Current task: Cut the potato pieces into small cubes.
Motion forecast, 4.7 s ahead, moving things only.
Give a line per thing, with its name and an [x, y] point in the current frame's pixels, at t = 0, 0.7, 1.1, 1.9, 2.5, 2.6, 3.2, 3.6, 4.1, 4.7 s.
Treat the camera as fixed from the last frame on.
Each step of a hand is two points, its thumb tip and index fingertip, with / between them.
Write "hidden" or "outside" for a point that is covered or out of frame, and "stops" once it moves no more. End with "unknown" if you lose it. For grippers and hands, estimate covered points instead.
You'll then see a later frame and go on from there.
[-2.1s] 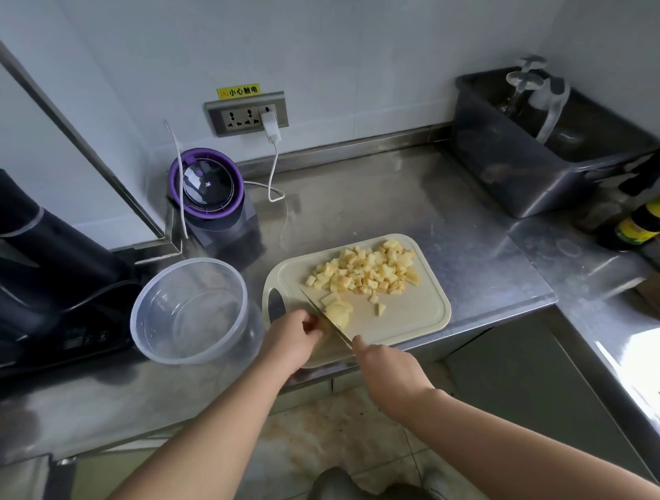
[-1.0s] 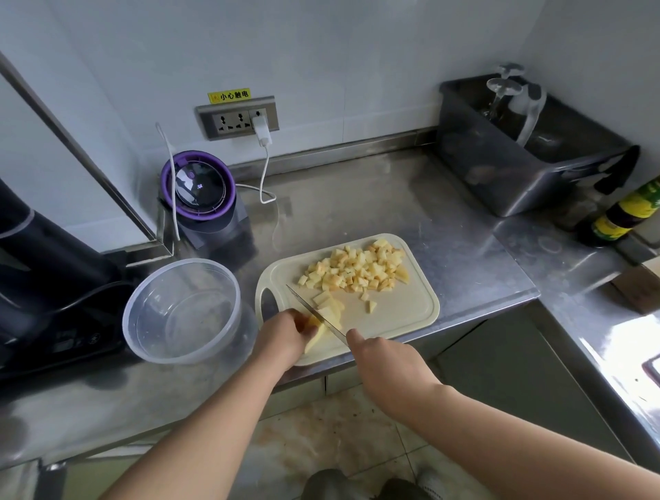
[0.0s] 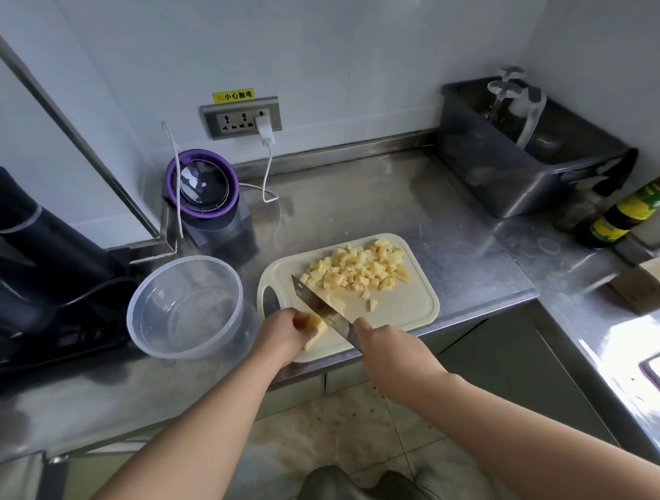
cleaver with black handle: [336, 321] [328, 326] [342, 309] [376, 287] [371, 293] [371, 296] [365, 307] [377, 289] [337, 311] [333, 320]
left hand: [315, 324]/[306, 315] [317, 322]/[311, 321] [298, 319]/[298, 309] [313, 303]/[315, 283] [336, 272]/[346, 261] [345, 292]/[353, 285] [337, 296]/[349, 294] [296, 257]/[305, 252] [316, 327]/[306, 312] [314, 313]/[304, 312]
right hand: [385, 347]/[360, 326] [367, 354]/[344, 333] [372, 330]/[365, 320] [410, 298]/[389, 283] [421, 305]/[383, 283] [421, 303]/[384, 283] [423, 310]/[393, 301] [409, 290]/[389, 297] [374, 328]/[360, 311] [384, 344]/[358, 324]

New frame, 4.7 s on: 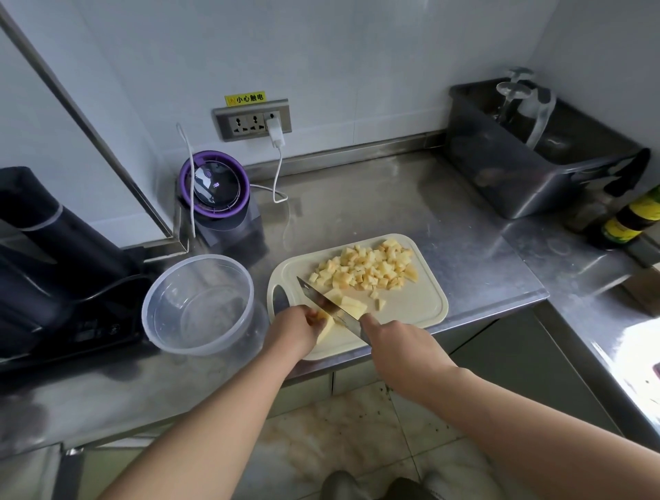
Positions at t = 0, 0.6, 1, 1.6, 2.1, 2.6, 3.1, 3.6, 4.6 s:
cleaver with black handle: [343, 318] [340, 320] [344, 319] [362, 316] [367, 312] [362, 314] [370, 316] [351, 312] [337, 325]
left hand: [324, 312]/[313, 310] [327, 313]/[315, 320] [323, 315]/[316, 317] [335, 279]/[347, 299] [344, 294]/[354, 296] [317, 293]/[348, 308] [331, 290]/[355, 301] [317, 310]/[308, 312] [324, 318]/[317, 320]
right hand: [394, 342]/[367, 322] [389, 344]/[360, 324] [386, 349]/[365, 330] [421, 325]/[380, 303] [419, 322]/[384, 302] [419, 319]/[378, 301] [429, 321]/[386, 303] [390, 331]/[377, 317] [381, 349]/[355, 333]

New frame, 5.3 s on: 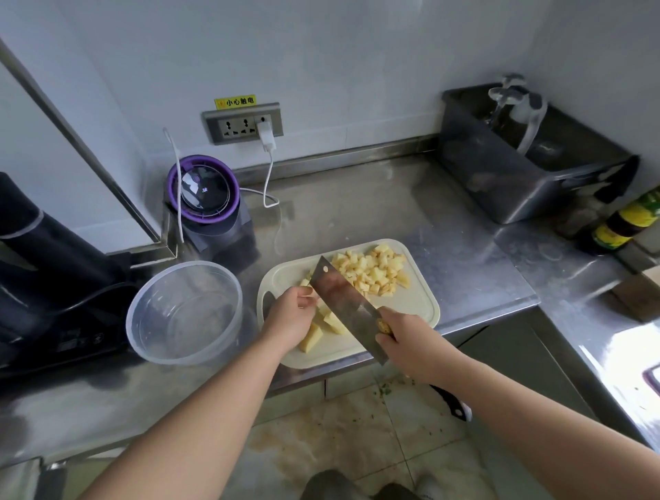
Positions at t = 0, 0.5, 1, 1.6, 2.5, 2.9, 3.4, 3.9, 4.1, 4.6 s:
cleaver with black handle: [357, 314] [366, 309] [326, 334] [324, 330] [350, 319] [358, 325] [365, 318] [349, 316] [334, 332] [336, 336]
left hand: [313, 300]/[311, 291] [304, 300]/[304, 292] [314, 334]/[309, 336] [312, 331]/[306, 334] [315, 289]/[329, 306] [325, 298]/[323, 315] [314, 282]/[308, 293] [307, 332]/[300, 328] [316, 337]/[306, 335] [318, 341]/[304, 338]
right hand: [380, 331]/[380, 336] [389, 325]/[391, 330] [382, 359]/[350, 337] [370, 355]/[345, 338] [405, 327]/[366, 305] [412, 332]/[378, 316] [427, 326]/[387, 308] [389, 335]/[380, 333] [376, 350]/[364, 347] [378, 353]/[358, 342]

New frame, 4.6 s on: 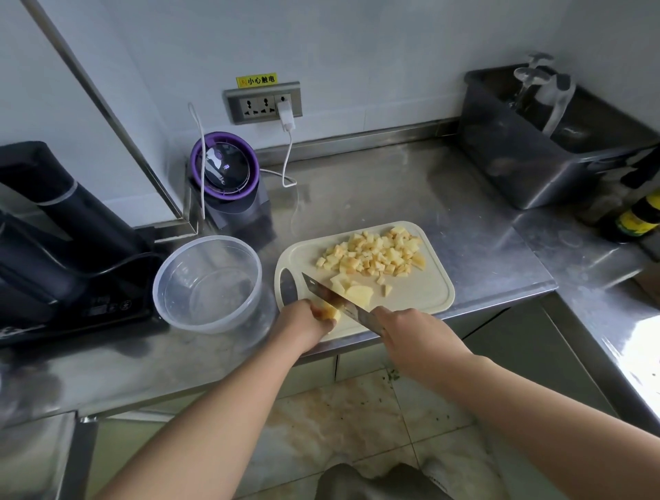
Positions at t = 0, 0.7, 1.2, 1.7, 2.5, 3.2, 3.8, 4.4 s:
cleaver with black handle: [353, 310] [343, 314] [344, 313] [367, 295] [388, 274] [350, 302] [344, 306] [341, 307]
left hand: [334, 316]/[320, 314] [329, 315]/[319, 315] [329, 316]/[321, 323] [314, 292]/[331, 287] [327, 293]/[328, 282] [320, 318]/[316, 307] [325, 301]/[317, 309] [327, 305]/[314, 302]
right hand: [394, 327]/[374, 317] [395, 343]/[367, 326] [389, 339]/[367, 327] [389, 310]/[391, 314] [406, 289]/[398, 291] [383, 318]/[376, 315] [395, 328]/[368, 312] [391, 327]/[365, 315]

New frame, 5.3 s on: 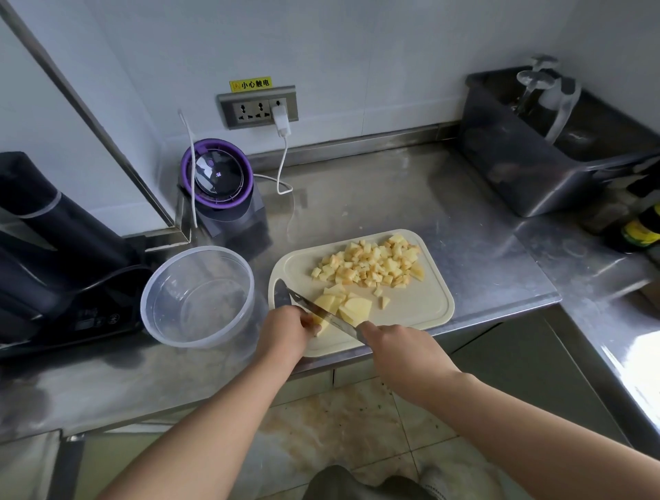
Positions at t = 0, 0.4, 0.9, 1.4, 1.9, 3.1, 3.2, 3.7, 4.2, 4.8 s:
right hand: [391, 345]/[362, 328] [391, 352]/[362, 336] [377, 335]/[374, 335] [389, 340]/[369, 333] [390, 346]/[369, 338] [387, 346]/[368, 338] [386, 346]/[366, 340] [375, 345]/[371, 347] [379, 352]/[370, 349] [388, 351]/[365, 340]

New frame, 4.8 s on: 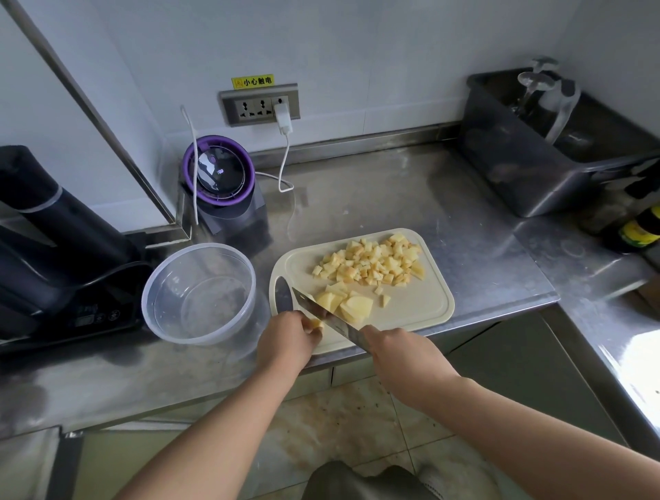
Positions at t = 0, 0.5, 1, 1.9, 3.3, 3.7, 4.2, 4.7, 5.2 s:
cleaver with black handle: [340, 326] [341, 328] [339, 328] [338, 331] [397, 295] [419, 276] [448, 309] [447, 320] [437, 327]
peeled potato chunk: [313, 326] [314, 327] [314, 324] hidden [332, 321] [332, 321] hidden hidden hidden
stack of potato slices: [356, 308] [356, 308] [356, 308] [356, 308] [356, 308] [356, 308] [391, 306] stops
left hand: [317, 321]/[308, 324] [315, 322]/[308, 331] [313, 321]/[308, 328] [311, 316]/[308, 326] [310, 306]/[326, 300] [319, 312]/[321, 312] [401, 302]/[395, 300] [400, 297]/[391, 300] [390, 301]/[385, 300]
right hand: [390, 348]/[366, 338] [389, 348]/[368, 340] [390, 352]/[365, 339] [380, 353]/[359, 344] [451, 308]/[407, 287] [450, 287]/[428, 274] [482, 333]/[493, 344] [483, 348]/[471, 338] [481, 361]/[459, 341]

